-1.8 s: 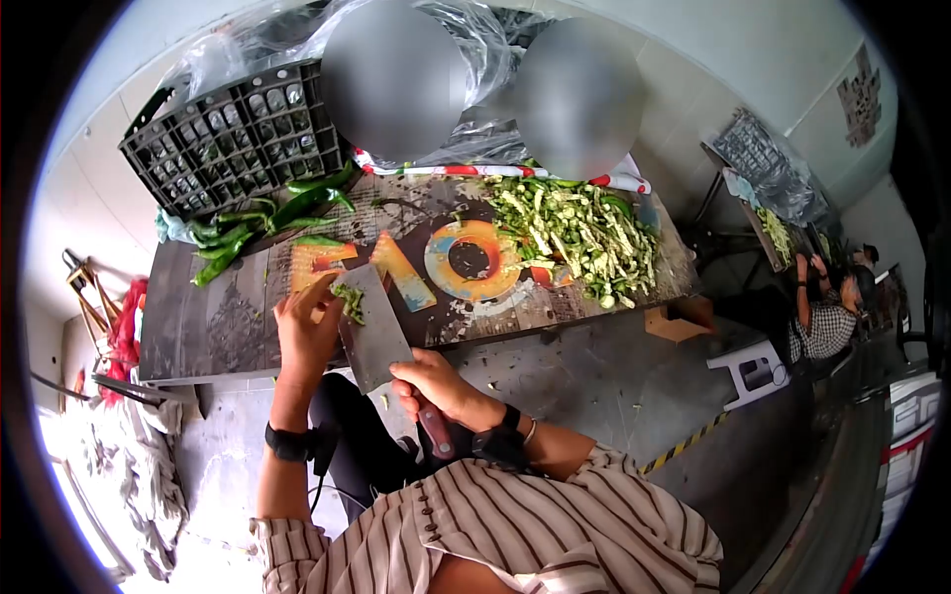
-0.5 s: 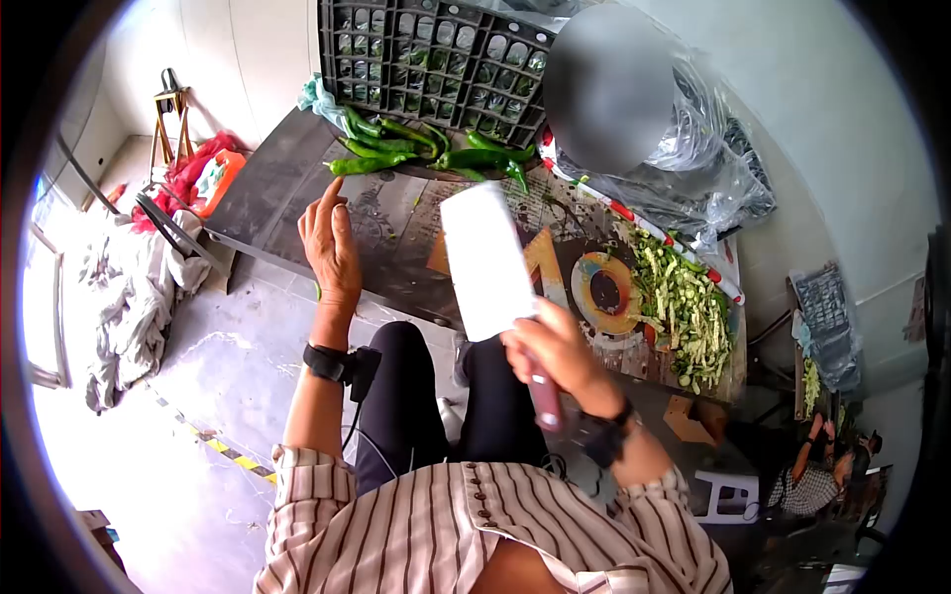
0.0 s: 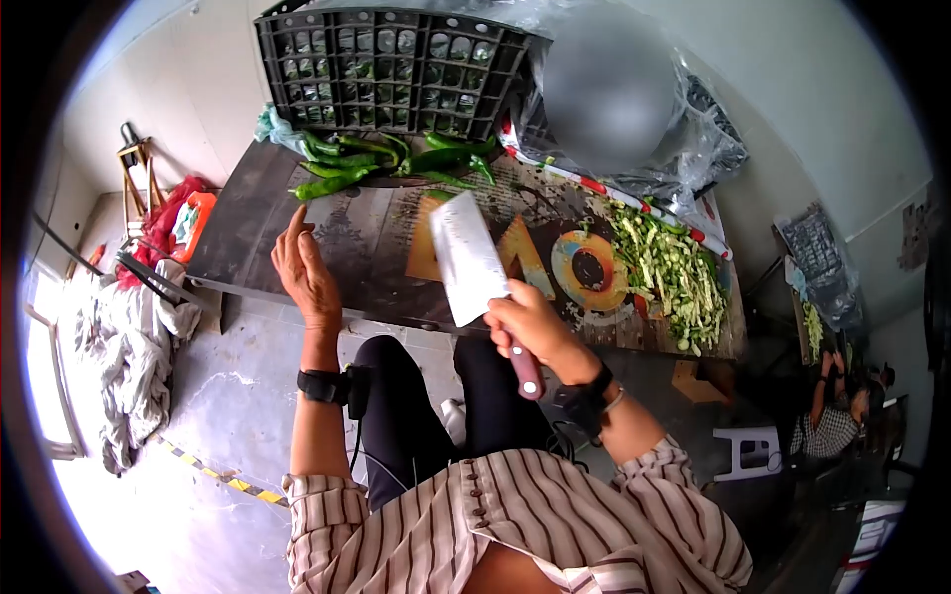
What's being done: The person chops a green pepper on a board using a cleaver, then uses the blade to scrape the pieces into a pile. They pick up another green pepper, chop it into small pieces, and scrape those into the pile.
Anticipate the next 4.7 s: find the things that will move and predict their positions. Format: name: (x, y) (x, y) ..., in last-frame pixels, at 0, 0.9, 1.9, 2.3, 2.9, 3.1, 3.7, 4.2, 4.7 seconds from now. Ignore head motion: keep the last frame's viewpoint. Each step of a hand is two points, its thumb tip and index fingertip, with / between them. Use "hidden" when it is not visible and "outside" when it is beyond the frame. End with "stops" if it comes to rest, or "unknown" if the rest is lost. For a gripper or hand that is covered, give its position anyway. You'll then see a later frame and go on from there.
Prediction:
cleaver with reddish-brown handle: (474, 272) (602, 257) (698, 318) (749, 366) (736, 365) (730, 363) (727, 330) (717, 347) (747, 392)
left hand: (304, 229)/(303, 204) (317, 225)/(315, 206) (315, 224)/(323, 209) (314, 223)/(320, 212) (308, 223)/(314, 214) (310, 222)/(315, 213) (312, 223)/(317, 215) stops
right hand: (486, 299)/(490, 300) (607, 276)/(600, 278) (700, 345)/(698, 350) (743, 377)/(736, 383) (737, 382)/(731, 386) (730, 380)/(723, 384) (726, 361)/(726, 363) (695, 384)/(718, 362) (732, 417)/(727, 421)

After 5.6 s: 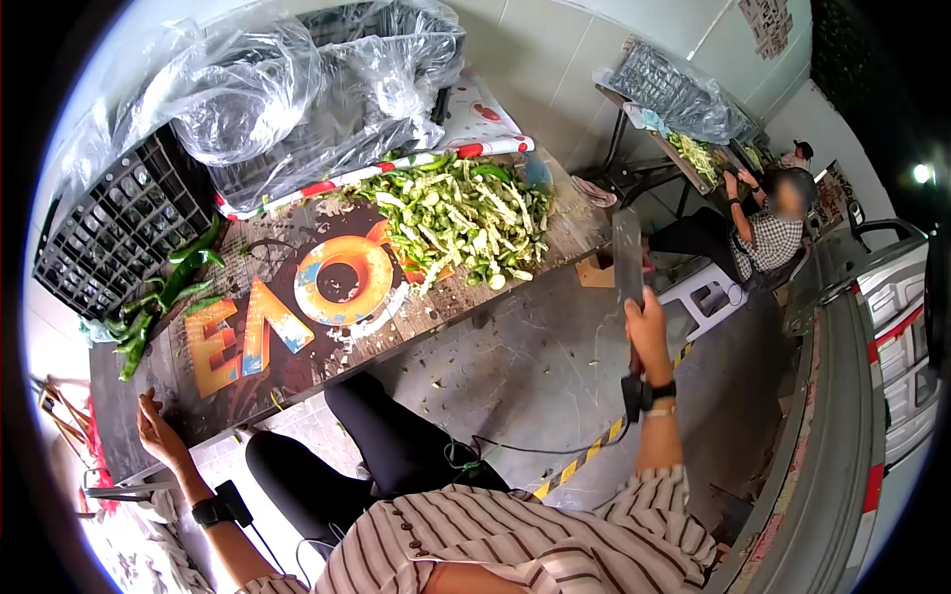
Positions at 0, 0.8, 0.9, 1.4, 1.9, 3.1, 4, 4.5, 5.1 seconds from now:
cleaver with reddish-brown handle: (629, 264) (600, 213) (589, 228) (598, 370) (579, 288) (318, 316) (195, 340) (184, 338) (223, 280)
long green pepper: (134, 352) (134, 352) (134, 352) (134, 352) (138, 346) (218, 379) (223, 372) stops
left hand: (140, 393)/(146, 384) (139, 396)/(149, 391) (139, 397)/(149, 392) (143, 395)/(149, 388) (135, 367)/(126, 349) (216, 393)/(198, 373) (215, 382)/(209, 377) (215, 379)/(208, 374) (222, 383)/(211, 373)
right hand: (625, 296)/(630, 295) (603, 265)/(608, 236) (597, 278)/(598, 248) (590, 386)/(596, 370) (570, 329)/(567, 329) (357, 352)/(366, 360) (232, 356)/(245, 345) (215, 346)/(228, 332) (249, 305)/(262, 311)

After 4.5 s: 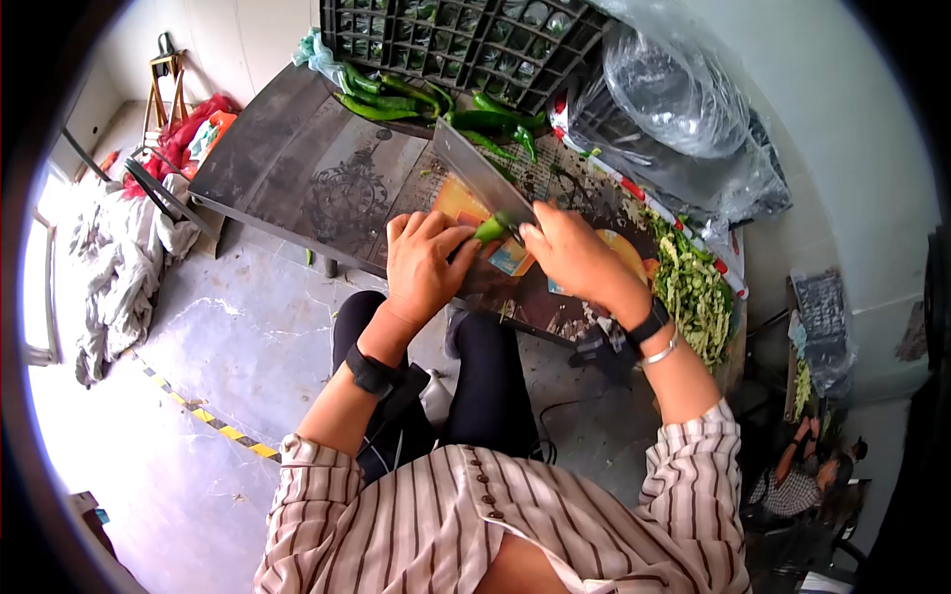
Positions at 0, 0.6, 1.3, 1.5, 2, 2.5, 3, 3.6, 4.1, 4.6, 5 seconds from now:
cleaver with reddish-brown handle: (487, 181) (594, 198) (662, 270) (655, 254) (530, 222) (522, 223) (512, 224) (495, 218) (482, 216) (479, 206) (586, 292)
long green pepper: (481, 235) (484, 243) (495, 259) (495, 249) (488, 243) (487, 243) (484, 243) (477, 242) (475, 247) (483, 253) (501, 260)
left hand: (474, 241)/(473, 231) (477, 250)/(477, 233) (481, 253)/(499, 243) (486, 259)/(501, 245) (487, 264)/(487, 252) (483, 263)/(487, 256) (481, 265)/(487, 259) (480, 266)/(483, 261) (479, 263)/(478, 262) (480, 260)/(482, 258) (486, 259)/(488, 254)
right hand: (523, 225)/(537, 226) (595, 239)/(594, 251) (658, 306)/(656, 311) (640, 313)/(636, 321) (543, 290)/(551, 298) (540, 288)/(550, 291) (538, 285)/(548, 286) (526, 276)/(542, 282) (518, 271)/(533, 272) (516, 252)/(526, 258) (605, 334)/(608, 342)

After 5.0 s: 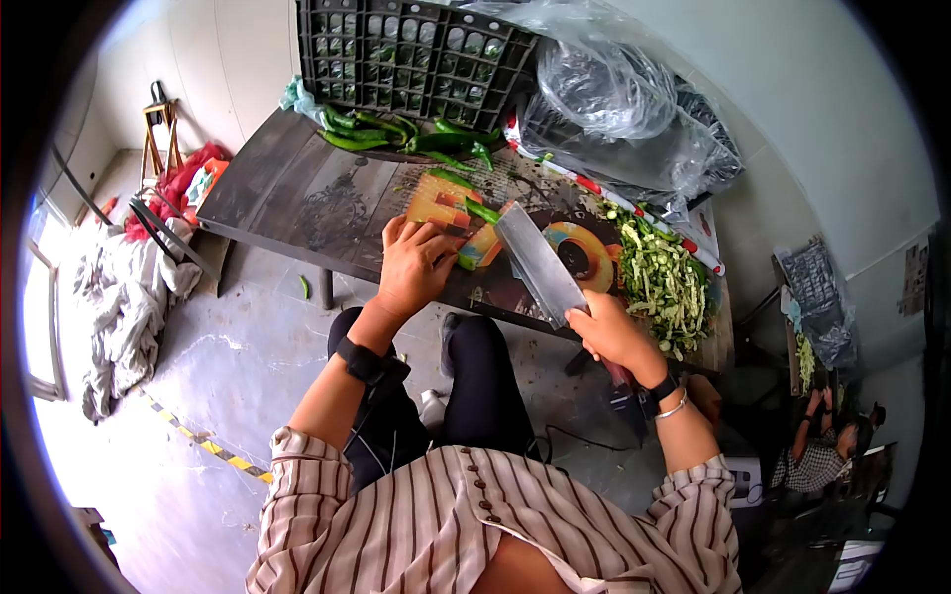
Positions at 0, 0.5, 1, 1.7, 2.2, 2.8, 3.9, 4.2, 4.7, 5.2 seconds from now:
cleaver with reddish-brown handle: (545, 272) (609, 301) (609, 311) (609, 313) (609, 312) hidden (609, 314) stops
long green pepper: (465, 252) (501, 222) (519, 239) (514, 239) (512, 246) (515, 226) (503, 249) (488, 246) (477, 230) (471, 244)
left hand: (452, 253)/(453, 248) (473, 250)/(484, 236) (509, 222)/(530, 219) (502, 223)/(515, 213) (499, 250)/(513, 234) (506, 219)/(512, 214) (491, 254)/(513, 237) (482, 259)/(499, 242) (486, 250)/(485, 233) (457, 252)/(471, 221)
right hand: (569, 307)/(574, 316) (608, 341)/(610, 352) (608, 348)/(606, 358) stops

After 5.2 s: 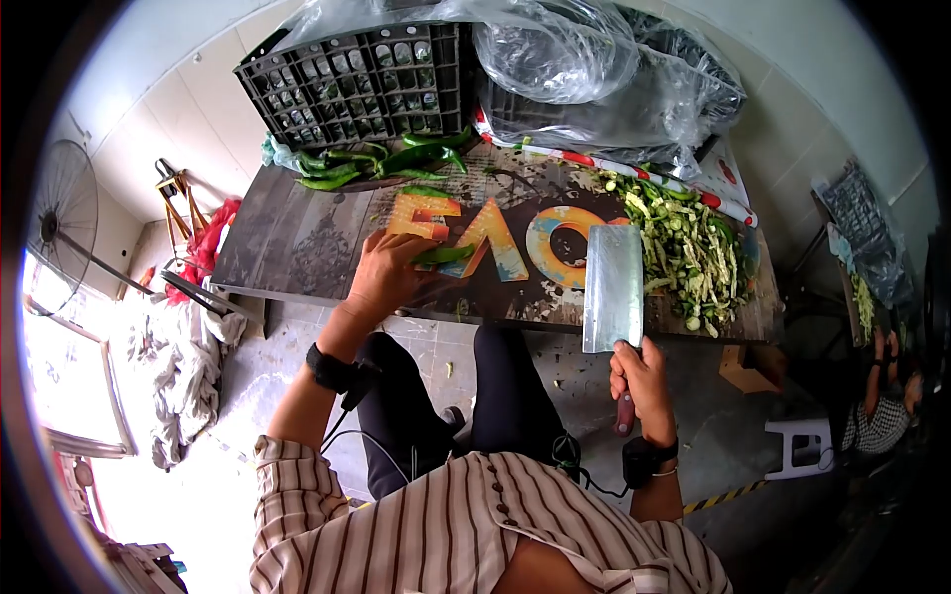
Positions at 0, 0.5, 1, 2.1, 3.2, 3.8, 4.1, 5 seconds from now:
cleaver with reddish-brown handle: (614, 299) (614, 298) (612, 297) (604, 286) (446, 223) (444, 225) stops
left hand: (431, 267)/(435, 234) (429, 263)/(432, 235) (426, 259)/(427, 241) (429, 261)/(439, 245) (435, 262)/(450, 250) stops

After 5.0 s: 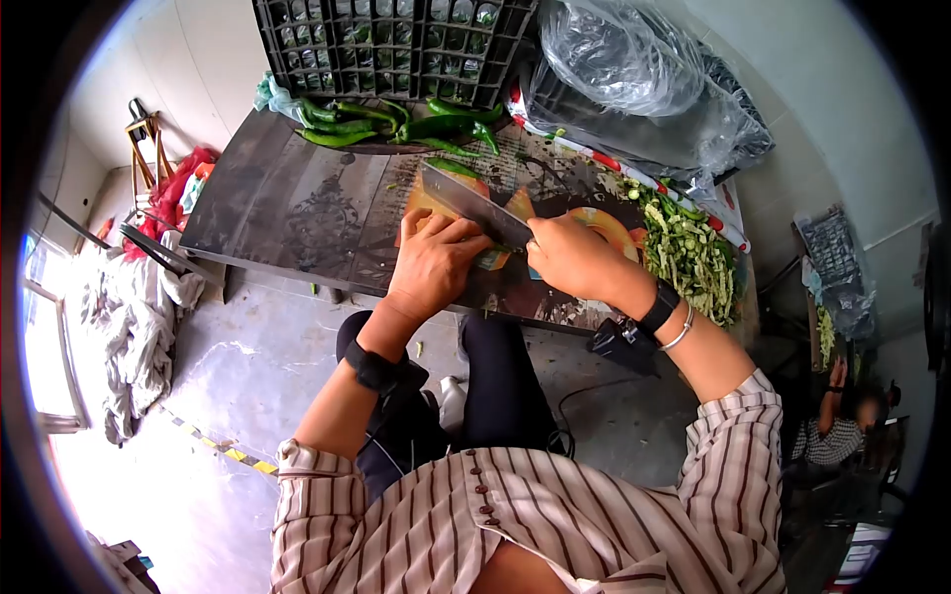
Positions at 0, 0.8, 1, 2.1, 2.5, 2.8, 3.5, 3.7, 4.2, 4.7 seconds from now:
cleaver with reddish-brown handle: (480, 208) (482, 206) (484, 208) (477, 188) (478, 200) (482, 205) (461, 192) (462, 182) (479, 201) (455, 186)
right hand: (532, 244)/(540, 245) (533, 244)/(543, 240) (533, 246)/(545, 248) (520, 225)/(535, 227) (528, 242)/(539, 244) (530, 242)/(542, 246) (503, 235)/(518, 232) (499, 220)/(515, 220) (523, 242)/(539, 246) (494, 224)/(510, 222)

